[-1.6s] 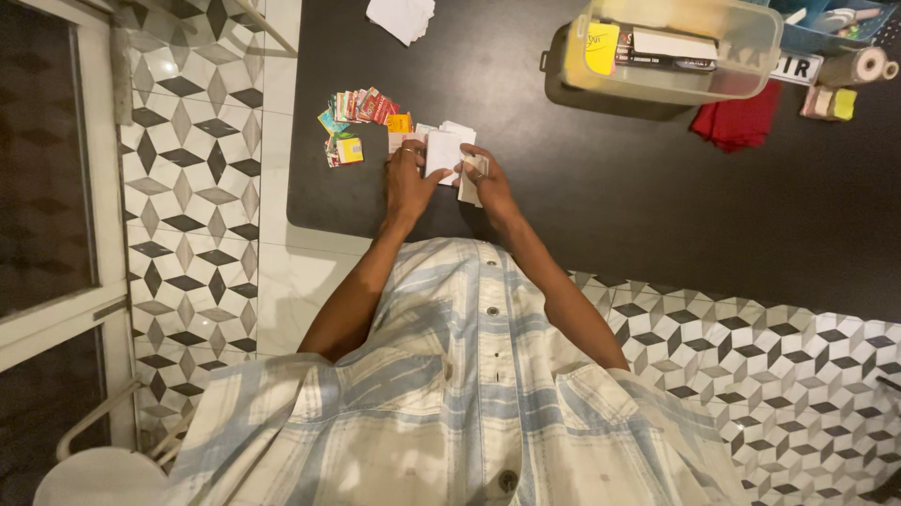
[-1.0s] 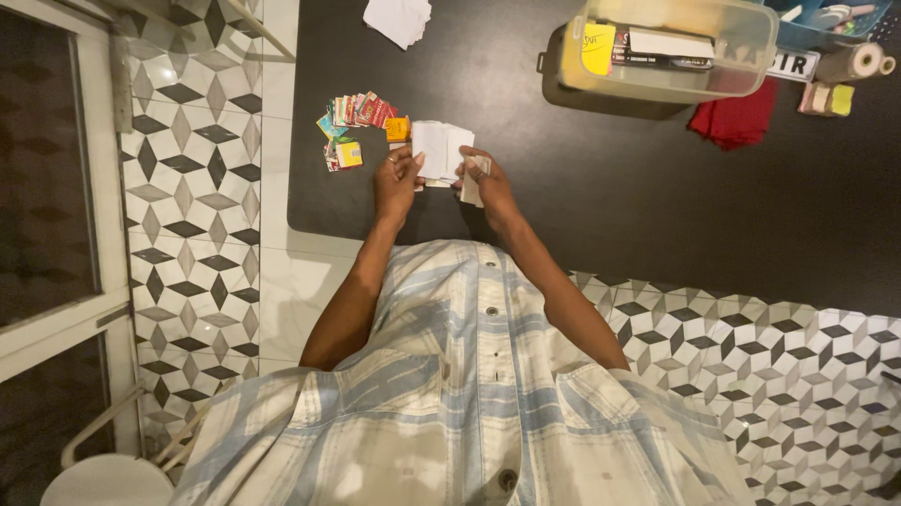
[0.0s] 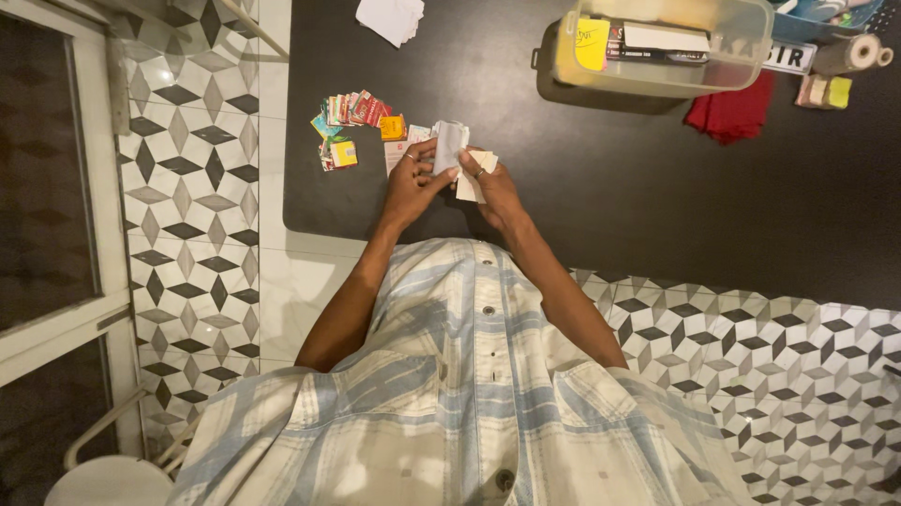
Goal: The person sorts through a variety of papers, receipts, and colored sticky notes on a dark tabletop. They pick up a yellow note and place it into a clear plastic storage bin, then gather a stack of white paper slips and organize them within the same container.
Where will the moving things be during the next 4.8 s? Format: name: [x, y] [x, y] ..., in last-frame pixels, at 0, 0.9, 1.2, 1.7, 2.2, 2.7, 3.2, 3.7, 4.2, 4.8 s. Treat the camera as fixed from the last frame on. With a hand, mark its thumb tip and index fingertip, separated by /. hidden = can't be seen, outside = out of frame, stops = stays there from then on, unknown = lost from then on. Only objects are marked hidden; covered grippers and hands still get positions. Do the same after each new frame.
stack of white and cream paper slips: [476, 174] [477, 174] [477, 173] [477, 172] [489, 163] [488, 163] [482, 170] [480, 170] [498, 152] [480, 165]
small bunch of white paper slips: [448, 148] [445, 151] [448, 149] [468, 167] hidden hidden hidden hidden hidden hidden
loose pile of white paper slips: [455, 138] [455, 138] [455, 138] [455, 138] [453, 153] [457, 147] [451, 154] [446, 156] [432, 153] [428, 143]
left hand: [454, 173]/[438, 141] [427, 152]/[440, 147] [445, 158]/[443, 148] [459, 178]/[447, 163] [444, 161]/[431, 158] [462, 176]/[455, 168] [457, 167]/[438, 137] [455, 170]/[426, 149] [441, 169]/[413, 138] [453, 157]/[455, 158]
right hand: [463, 154]/[458, 150] [465, 153]/[455, 149] [461, 157]/[454, 149] [463, 158]/[453, 144] [475, 163]/[479, 147] [463, 159]/[473, 146] [475, 167]/[475, 151] [481, 172]/[473, 148] [505, 154]/[510, 131] [468, 162]/[476, 139]

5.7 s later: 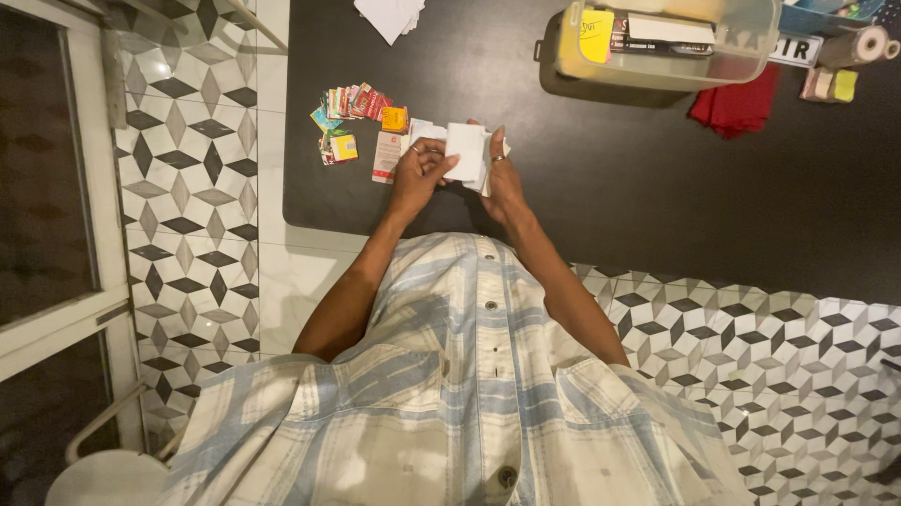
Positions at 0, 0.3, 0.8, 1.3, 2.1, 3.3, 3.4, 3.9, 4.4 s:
loose pile of white paper slips: [425, 135] [425, 135] [425, 135] [428, 148] stops
left hand: [456, 160]/[446, 150] [463, 167]/[452, 157] [456, 164]/[456, 160] [435, 165]/[408, 133] [409, 143]/[395, 129] [461, 162]/[450, 170] [442, 153]/[427, 151] [430, 162]/[415, 148] [426, 153]/[408, 127]
right hand: [503, 130]/[467, 124] [509, 131]/[465, 126] [474, 146]/[468, 128] [466, 161]/[464, 144] [461, 159]/[462, 141] [475, 145]/[467, 134] [476, 148]/[471, 139] [466, 157]/[461, 150] [460, 161]/[462, 148]

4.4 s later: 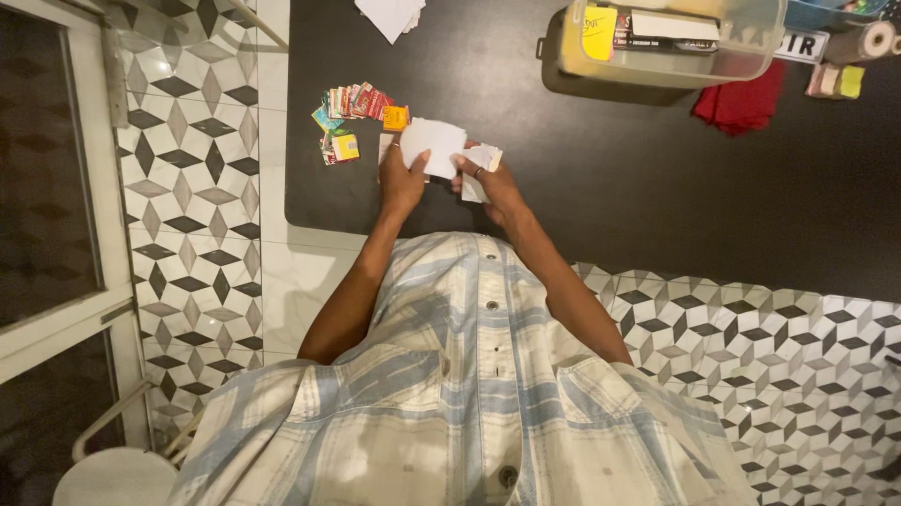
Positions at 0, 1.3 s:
loose pile of white paper slips: [432, 148] [451, 154]
left hand: [426, 153]/[407, 127] [454, 163]/[444, 146]
right hand: [460, 160]/[462, 147] [479, 144]/[463, 129]

